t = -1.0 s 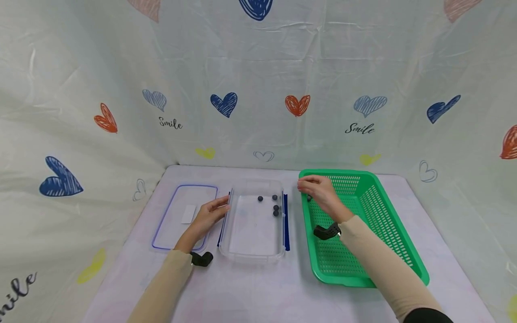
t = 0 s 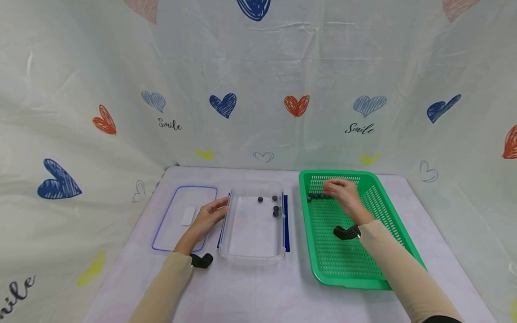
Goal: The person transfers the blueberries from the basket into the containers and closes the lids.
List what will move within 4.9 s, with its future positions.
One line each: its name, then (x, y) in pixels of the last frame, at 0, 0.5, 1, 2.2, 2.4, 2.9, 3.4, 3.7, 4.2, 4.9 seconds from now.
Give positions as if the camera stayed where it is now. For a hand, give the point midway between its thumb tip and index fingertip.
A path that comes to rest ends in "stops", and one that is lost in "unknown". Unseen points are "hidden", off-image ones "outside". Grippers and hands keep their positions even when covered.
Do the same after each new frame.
right hand: (323, 183) (332, 185) (335, 190) (333, 194) (333, 195) (337, 193) (341, 192) (341, 189) (339, 186) (333, 185)

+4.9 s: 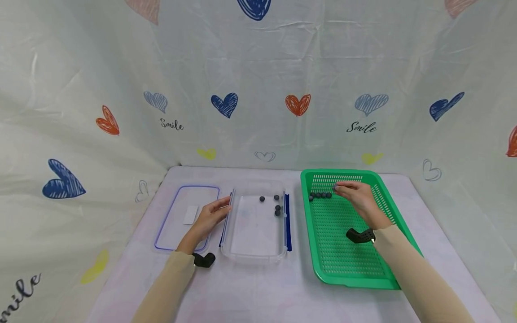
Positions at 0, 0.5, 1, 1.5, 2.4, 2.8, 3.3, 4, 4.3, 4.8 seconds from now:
blueberry: (334, 188) (324, 186) (311, 184) (295, 184) (280, 189) (269, 238) stops
right hand: (335, 185) (325, 184) (312, 182) (296, 182) (280, 188) (277, 189) (283, 187) (307, 181) (316, 181) (328, 182)

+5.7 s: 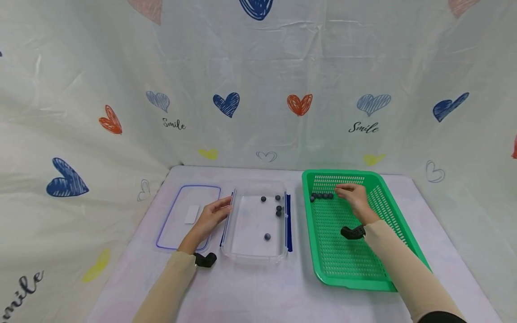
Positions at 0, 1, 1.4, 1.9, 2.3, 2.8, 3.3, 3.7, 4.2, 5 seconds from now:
blueberry: (330, 196) (330, 196) (331, 195) (330, 195) (331, 196) (335, 194) (335, 193) (333, 190) (324, 186) (307, 184)
right hand: (336, 188) (331, 194) (330, 195) (330, 196) (331, 195) (335, 194) (336, 192) (333, 189) (326, 185) (307, 184)

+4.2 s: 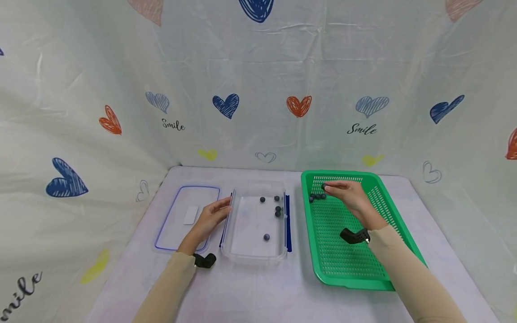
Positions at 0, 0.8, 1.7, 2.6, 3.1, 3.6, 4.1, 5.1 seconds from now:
blueberry: (323, 187) (306, 184) (282, 195) (264, 218) stops
right hand: (325, 186) (306, 184) (282, 195) (292, 191) (309, 187) (319, 186) (325, 190) (324, 192)

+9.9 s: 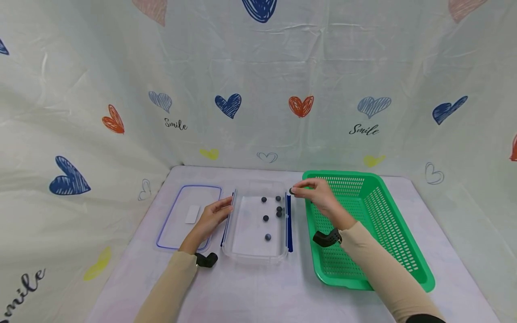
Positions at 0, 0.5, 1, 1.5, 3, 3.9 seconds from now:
blueberry: (292, 191) (282, 193) (276, 198) (274, 201) (241, 234) (241, 234)
right hand: (291, 190) (281, 193) (276, 197) (273, 199) (302, 187) (319, 186)

